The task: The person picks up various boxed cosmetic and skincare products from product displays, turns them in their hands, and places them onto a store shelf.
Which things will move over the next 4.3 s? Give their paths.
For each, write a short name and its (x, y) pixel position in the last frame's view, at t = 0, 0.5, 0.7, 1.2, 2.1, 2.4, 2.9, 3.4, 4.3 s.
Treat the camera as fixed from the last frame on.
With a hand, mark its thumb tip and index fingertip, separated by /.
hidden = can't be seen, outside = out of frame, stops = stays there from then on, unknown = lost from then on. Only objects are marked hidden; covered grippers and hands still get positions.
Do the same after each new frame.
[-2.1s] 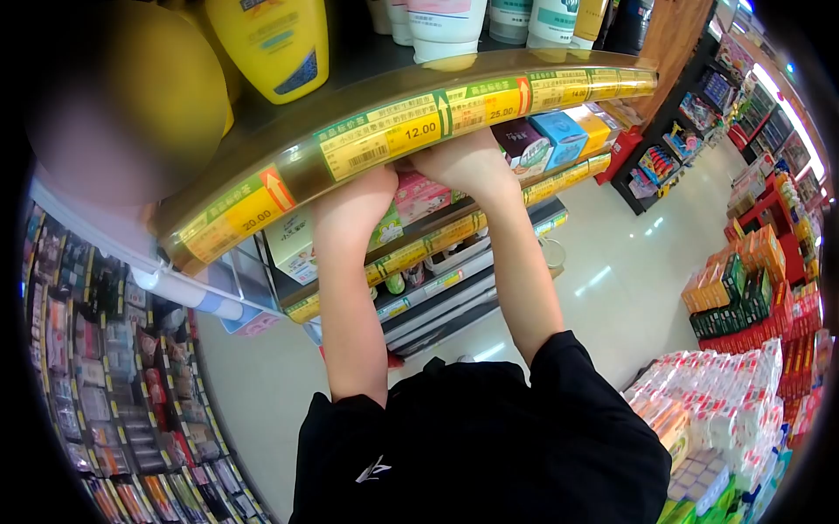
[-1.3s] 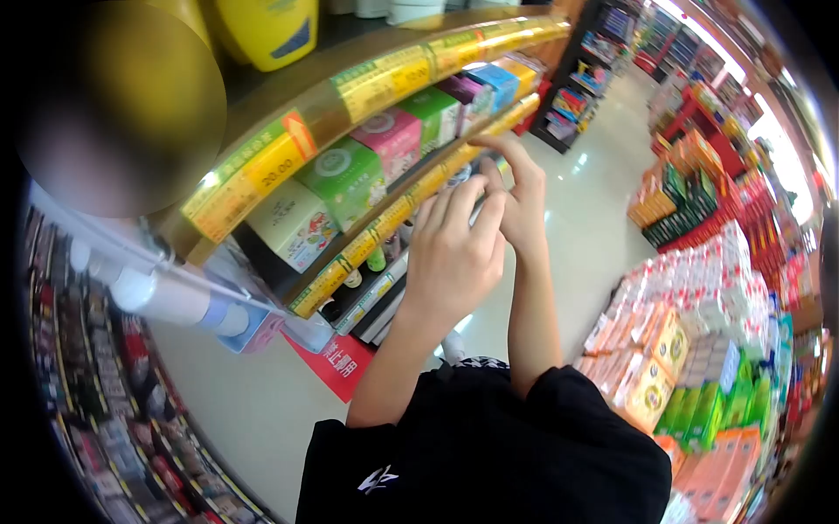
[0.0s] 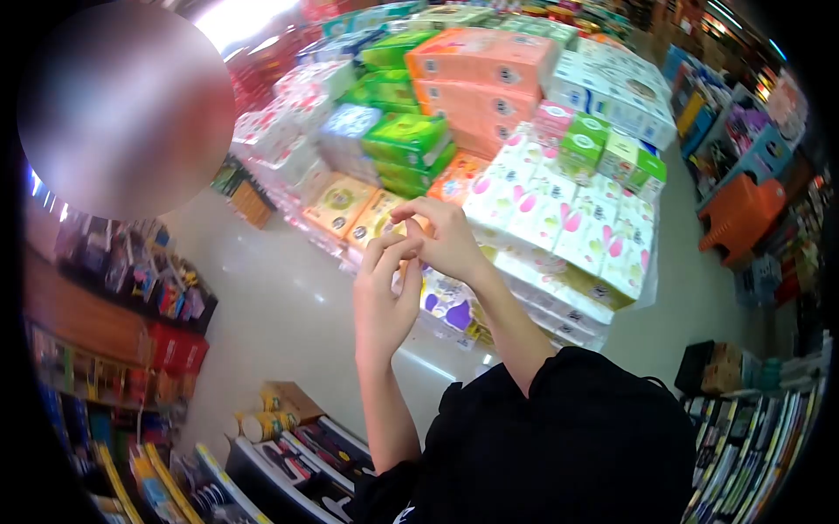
green box with round white logo: (581, 149) (581, 149) (565, 156) (299, 240) outside outside outside hidden outside
left hand: (414, 261)/(416, 241) (563, 178)/(554, 145) (550, 183)/(544, 146) (293, 283)/(265, 246) outside outside outside unknown
right hand: (409, 224)/(399, 213) (577, 179)/(604, 164) (565, 182)/(590, 162) (333, 272)/(325, 231) outside outside outside unknown

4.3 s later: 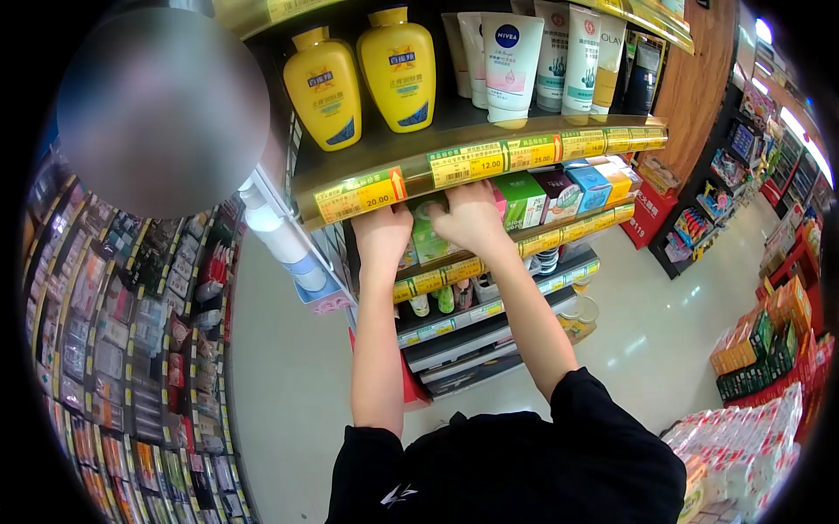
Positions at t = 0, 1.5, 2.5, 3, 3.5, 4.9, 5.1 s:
left hand: (396, 197)/(387, 178) (421, 209)/(415, 192) unknown
right hand: (432, 207)/(438, 181) (613, 442)/(621, 425) unknown

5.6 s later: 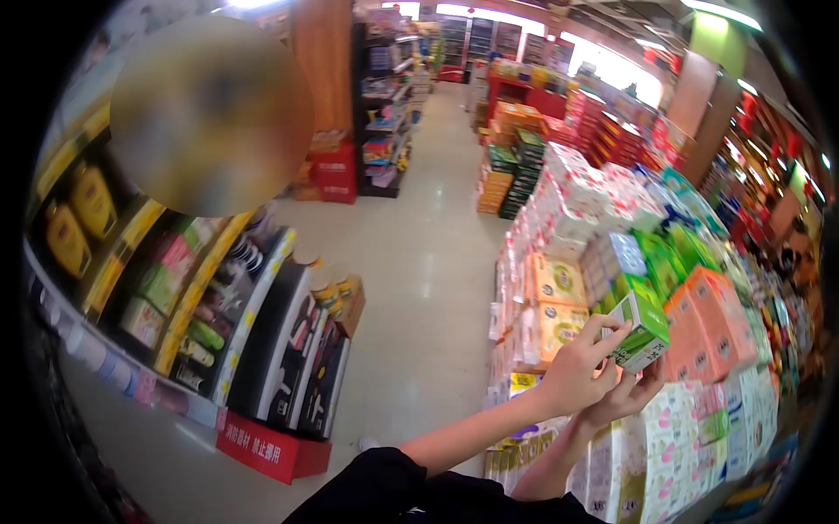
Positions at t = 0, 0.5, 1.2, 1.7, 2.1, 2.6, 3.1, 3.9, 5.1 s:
green and white aloe vera box: (636, 331) (382, 230) (229, 186) (200, 188) (184, 207) (185, 212) hidden hidden hidden
left hand: (608, 363)/(629, 323) (367, 277)/(359, 230) (226, 218)/(217, 198) (194, 218)/(187, 204) (179, 230)/(168, 220) (174, 229)/(167, 224) (166, 228)/(162, 229) (163, 231)/(159, 230) (284, 251)/(284, 232)
right hand: (632, 366)/(658, 349) (412, 272)/(445, 241) (250, 211)/(260, 186) (219, 209)/(221, 186) (200, 212)/(195, 192) (191, 209)/(186, 194) (182, 209)/(177, 201) (183, 214)/(177, 207) (291, 233)/(278, 226)

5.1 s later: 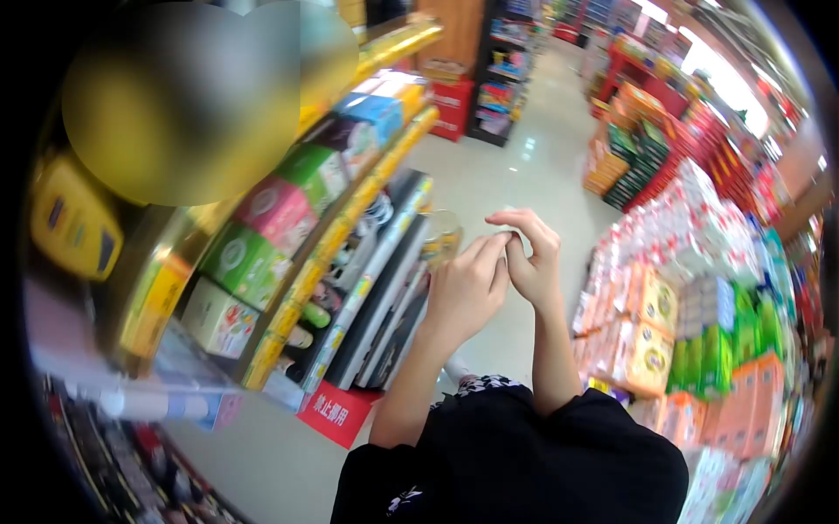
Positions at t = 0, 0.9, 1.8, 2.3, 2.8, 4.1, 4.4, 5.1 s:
pink box with round white logo: hidden (733, 477) (733, 477) (739, 437) (685, 289) (266, 188) (263, 196) hidden
left hand: (501, 264)/(505, 234) (722, 420)/(730, 413) (739, 465)/(736, 468) (733, 435)/(741, 424) (668, 313)/(683, 279) (266, 208)/(238, 200) (231, 197)/(223, 195) (208, 192)/(183, 195)
right hand: (510, 236)/(495, 221) (735, 420)/(735, 409) (734, 484)/(731, 494) (739, 456)/(749, 460) (690, 334)/(715, 307) (309, 177)/(286, 146) (276, 178)/(258, 157) (241, 169)/(228, 145)

